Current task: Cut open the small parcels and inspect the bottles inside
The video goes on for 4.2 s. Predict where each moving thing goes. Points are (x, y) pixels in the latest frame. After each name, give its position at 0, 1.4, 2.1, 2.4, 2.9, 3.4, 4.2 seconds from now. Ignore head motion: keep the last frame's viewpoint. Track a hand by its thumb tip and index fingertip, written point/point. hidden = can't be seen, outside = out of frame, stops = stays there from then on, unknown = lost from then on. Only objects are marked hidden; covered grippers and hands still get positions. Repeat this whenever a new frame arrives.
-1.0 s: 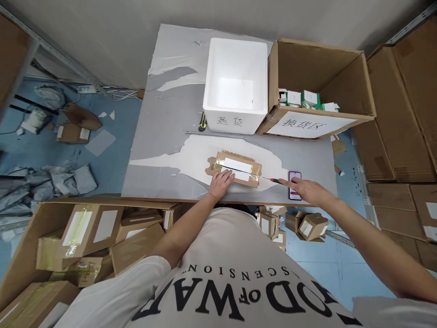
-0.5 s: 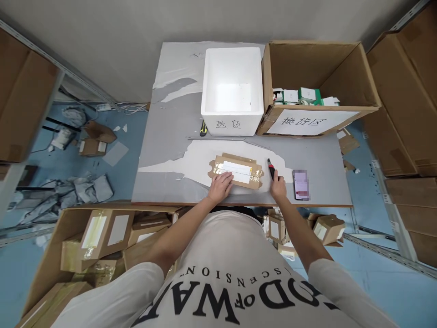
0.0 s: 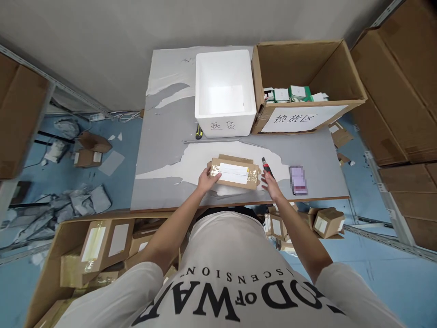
flattened cardboard box with white label: (234, 172) (310, 233) hidden hidden hidden hidden hidden
clear plastic wrapping: (229, 190) (229, 190) (237, 180) (244, 182) (315, 232) hidden hidden
left hand: (220, 174)/(212, 166) (296, 225)/(292, 218) (232, 183)/(237, 169) (241, 178)/(247, 176) (300, 223)/(314, 223) (264, 192)/(272, 180) (141, 245)/(128, 243)
right hand: (265, 175)/(261, 169) (353, 258)/(345, 242) (243, 186)/(238, 166) (252, 180)/(246, 176) (315, 242)/(329, 234) (268, 191)/(272, 176) (161, 217)/(152, 213)

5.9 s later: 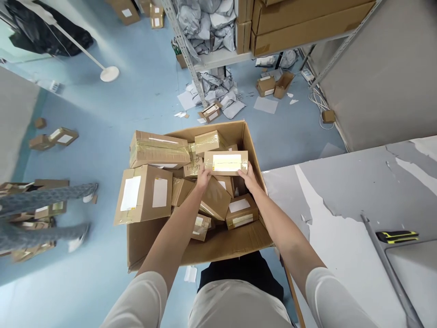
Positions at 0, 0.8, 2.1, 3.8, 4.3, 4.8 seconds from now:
small cardboard parcel with yellow tape and white labels: (226, 163) (255, 200) outside outside (354, 325) (347, 317)
left hand: (210, 170)/(208, 161) (219, 215)/(222, 182) outside/(373, 320) outside/(374, 316) (359, 325)/(351, 303) (337, 296)/(333, 278)
right hand: (238, 170)/(246, 160) (288, 237)/(296, 204) outside outside outside outside

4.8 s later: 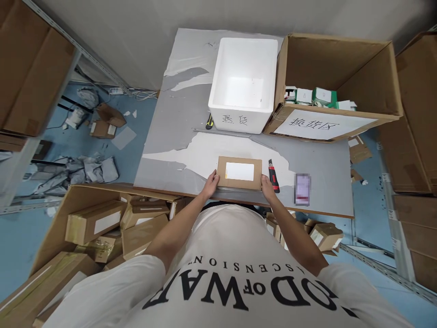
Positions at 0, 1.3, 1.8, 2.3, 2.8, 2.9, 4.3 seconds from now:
left hand: (216, 176)/(216, 170) (221, 175)/(219, 170) (221, 173)/(218, 169) (219, 186)/(218, 177) (220, 175)/(219, 167) (221, 175)/(219, 167) (217, 180)/(217, 172)
right hand: (263, 177)/(260, 175) (260, 175)/(259, 179) (260, 174)/(260, 177) (255, 192)/(256, 181) (263, 177)/(262, 178) (264, 175)/(262, 179) unknown

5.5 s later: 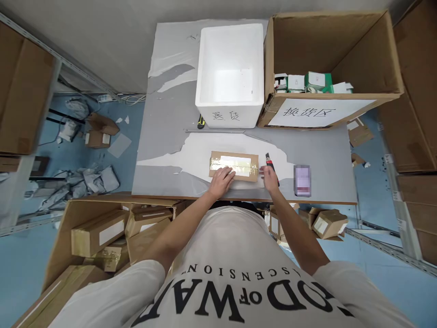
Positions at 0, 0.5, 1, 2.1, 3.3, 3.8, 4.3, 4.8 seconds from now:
red and black utility knife: (270, 167) (269, 163) (231, 165) (224, 166) (270, 172) (272, 180) (268, 182) (270, 195)
left hand: (233, 179)/(236, 174) (233, 181)/(237, 175) (232, 181)/(237, 174) (227, 184)/(236, 175) (228, 184)/(236, 175) (231, 185)/(236, 171) (232, 183)/(228, 156) (233, 182)/(228, 156)
right hand: (264, 167)/(262, 169) (269, 172)/(272, 167) (239, 170)/(232, 159) (237, 170)/(225, 162) (293, 179)/(271, 169) (277, 184)/(277, 174) (270, 183)/(268, 174) (273, 198)/(268, 189)

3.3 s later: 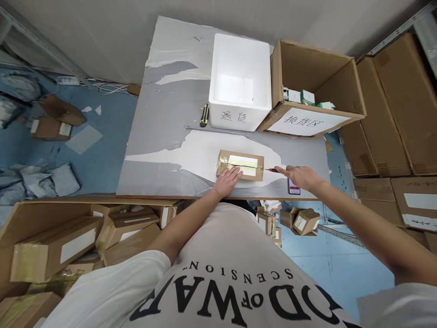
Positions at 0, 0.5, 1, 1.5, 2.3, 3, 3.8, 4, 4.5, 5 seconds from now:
red and black utility knife: (277, 169) (276, 177) (271, 179) (273, 191) (268, 179) (266, 140) (270, 180) (265, 188) (269, 177) (272, 149)
left hand: (234, 182)/(242, 173) (238, 182)/(243, 169) (239, 181)/(235, 154) (239, 180)/(235, 155) (222, 150)/(219, 146) (231, 177)/(226, 176) (232, 160)/(227, 151) (235, 142)/(232, 135) (226, 145)/(226, 143) (222, 168)/(217, 168)
right hand: (295, 175)/(275, 167) (280, 181)/(278, 172) (275, 180)/(269, 173) (277, 193)/(269, 186) (266, 181)/(263, 178) (261, 143)/(263, 143) (268, 182)/(266, 178) (262, 189)/(260, 184) (267, 177)/(264, 176) (270, 150)/(268, 148)

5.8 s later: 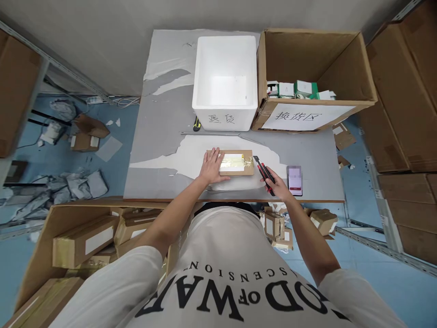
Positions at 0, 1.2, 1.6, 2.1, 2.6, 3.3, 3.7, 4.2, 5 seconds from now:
red and black utility knife: (265, 175) (267, 177) (268, 189) (263, 171) (260, 166) (250, 177) stops
left hand: (231, 179)/(226, 154) (230, 179)/(223, 154) (231, 179)/(224, 153) (228, 173)/(227, 162) (227, 181)/(230, 171) (226, 183)/(230, 172) (224, 182)/(230, 171) (211, 180)/(214, 157) (212, 177)/(215, 156)
right hand: (265, 179)/(266, 166) (270, 187)/(266, 176) (273, 195)/(270, 183) (262, 180)/(266, 169) (261, 175)/(264, 165) (241, 151)/(240, 150) (241, 142)/(242, 141) (231, 176)/(229, 163) (232, 192)/(229, 178)

